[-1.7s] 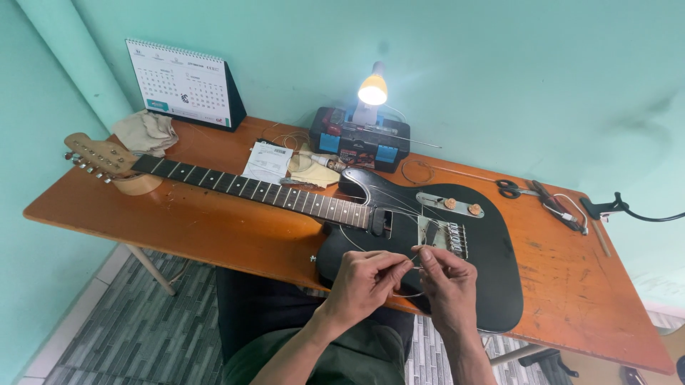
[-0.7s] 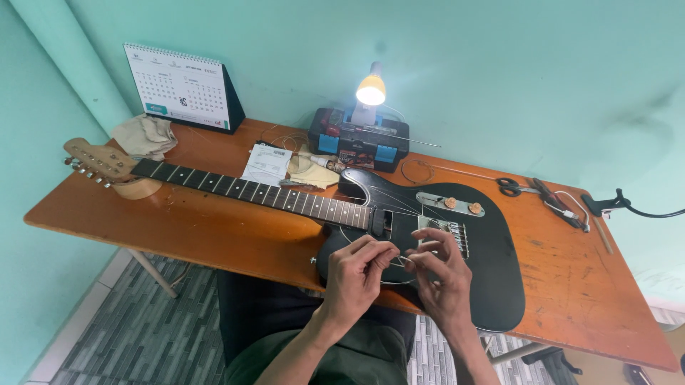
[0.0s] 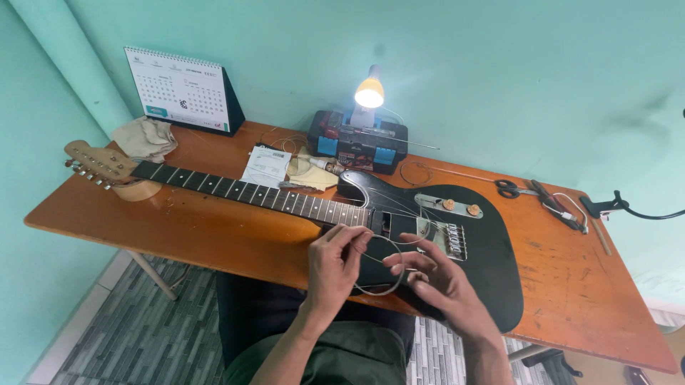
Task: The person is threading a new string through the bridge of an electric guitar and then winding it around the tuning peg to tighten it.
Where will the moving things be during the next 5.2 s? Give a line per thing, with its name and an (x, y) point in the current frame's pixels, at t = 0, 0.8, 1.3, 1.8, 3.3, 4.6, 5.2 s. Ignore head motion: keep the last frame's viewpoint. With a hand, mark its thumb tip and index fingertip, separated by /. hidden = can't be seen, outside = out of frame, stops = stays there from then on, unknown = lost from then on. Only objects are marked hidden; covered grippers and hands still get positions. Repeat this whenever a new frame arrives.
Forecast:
coiled metal guitar string: (377, 265) (394, 274) (398, 278) (395, 288) (397, 294) (393, 303) (408, 291)
left hand: (372, 240)/(374, 234) (400, 263)/(404, 256) (399, 270)/(407, 261) (396, 279)/(403, 287) (394, 276)/(406, 284) (398, 281)/(409, 285) (404, 270)/(418, 267)
right hand: (413, 276)/(399, 240) (420, 256)/(414, 250) (411, 257)/(418, 267) (412, 263)/(424, 229) (415, 263)/(408, 271) (423, 263)/(407, 270) (446, 261)/(449, 257)

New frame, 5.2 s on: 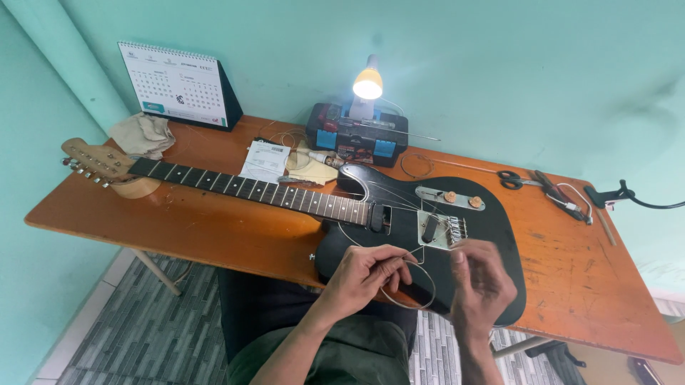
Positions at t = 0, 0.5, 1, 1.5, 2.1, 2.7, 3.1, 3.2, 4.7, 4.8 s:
right hand: (447, 254)/(449, 249) (424, 252)/(418, 240) (421, 256)/(419, 245) (416, 259)/(418, 242) (414, 261)/(419, 245) (417, 266)/(424, 256) (428, 257)/(428, 245) (428, 257)/(430, 246) (430, 253)/(437, 241) (438, 250)/(444, 235)

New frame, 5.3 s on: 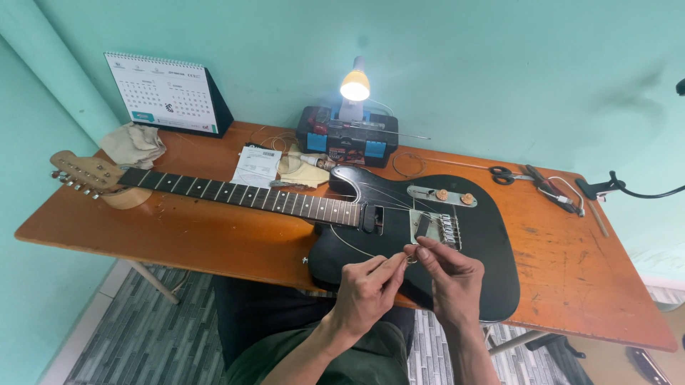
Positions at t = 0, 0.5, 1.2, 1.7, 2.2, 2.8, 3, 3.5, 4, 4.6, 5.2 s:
coiled metal guitar string: (407, 279) (404, 278) (400, 291) (400, 297) (399, 306) (402, 282) (403, 283) (402, 294) (402, 284) (400, 294) (396, 288)
left hand: (406, 265)/(408, 252) (407, 268)/(411, 270) (411, 275)/(415, 272) (410, 277)/(416, 279) (407, 276)/(414, 282) (410, 270)/(415, 267) (409, 269)/(415, 267) (409, 276)/(417, 275) (409, 272)/(416, 264) (407, 277)/(414, 275) (405, 272)/(410, 271)
right hand: (418, 255)/(418, 240) (418, 257)/(418, 248) (433, 261)/(432, 245) (431, 262)/(433, 250) (431, 266)/(431, 254) (424, 261)/(416, 250) (423, 262)/(415, 255) (433, 268)/(430, 253) (432, 262)/(425, 256) (440, 268)/(439, 257) (438, 263)/(432, 260)

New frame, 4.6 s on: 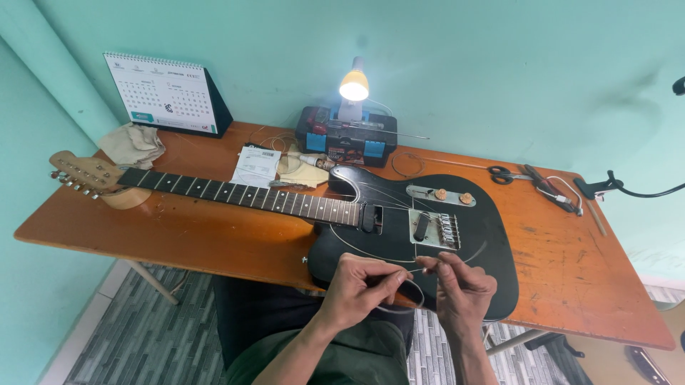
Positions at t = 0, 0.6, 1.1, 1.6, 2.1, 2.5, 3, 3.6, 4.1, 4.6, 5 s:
coiled metal guitar string: (399, 294) (395, 288) (399, 291) (397, 274) (399, 275) (402, 293) (409, 281) (401, 278) (403, 272) (402, 280) (395, 285)
left hand: (406, 276)/(413, 275) (404, 271)/(409, 270) (400, 269)/(409, 268) (388, 250)/(403, 250) (402, 266)/(407, 257) (402, 270)/(406, 263) (416, 283)/(417, 273) (402, 266)/(410, 258) (402, 260)/(403, 257) (403, 263)/(402, 268) (401, 264)/(405, 260)
right hand: (439, 268)/(438, 257) (436, 263)/(430, 259) (446, 274)/(448, 254) (417, 262)/(419, 244) (418, 262)/(402, 257) (440, 289)/(400, 256) (460, 247)/(400, 232) (409, 262)/(410, 245) (412, 256)/(409, 242) (411, 259)/(415, 252) (410, 261)/(412, 251)

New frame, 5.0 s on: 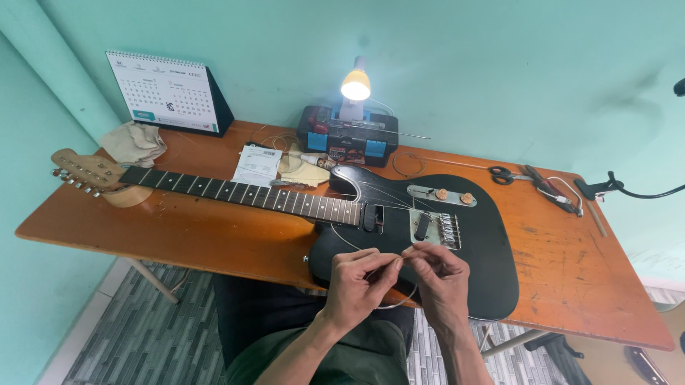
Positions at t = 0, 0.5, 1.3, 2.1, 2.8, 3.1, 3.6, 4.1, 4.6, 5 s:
coiled metal guitar string: (396, 284) (398, 278) (400, 284) (393, 271) (403, 273) (403, 276) (402, 277) (400, 295) stops
left hand: (402, 264)/(406, 260) (401, 261)/(406, 255) (404, 264)/(406, 241) (405, 266)/(402, 262) (406, 267)/(403, 268) (408, 269)/(406, 269) (406, 268)/(406, 268) (416, 284)/(415, 284) stops
right hand: (411, 261)/(412, 251) (403, 262)/(410, 254) (427, 251)/(416, 248) (412, 261)/(410, 253) (414, 263)/(417, 257) (413, 263)/(419, 260) (424, 259)/(422, 250) (428, 270)/(429, 262) (431, 270)/(435, 264) (436, 267)/(438, 254)

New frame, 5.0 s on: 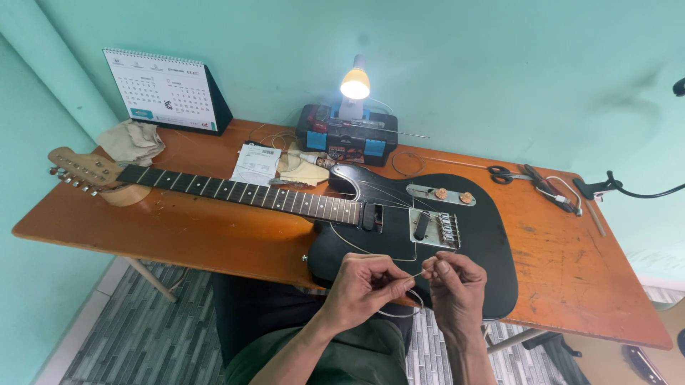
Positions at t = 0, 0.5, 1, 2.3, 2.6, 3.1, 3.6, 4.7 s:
coiled metal guitar string: (398, 298) (399, 298) (400, 282) (393, 316) (401, 310) (392, 272) (393, 281) (396, 283)
left hand: (415, 285)/(414, 285) (412, 280)/(410, 281) (406, 269)/(407, 266) (414, 290)/(412, 292) (405, 286)/(413, 268) (395, 261)/(397, 249) (394, 261)/(397, 251) (401, 269)/(403, 261)
right hand: (436, 265)/(438, 253) (424, 276)/(424, 262) (409, 268)/(415, 259) (432, 284)/(437, 292) (441, 263)/(443, 255) (408, 261)/(424, 247) (475, 266)/(403, 256) (403, 274)/(429, 244)

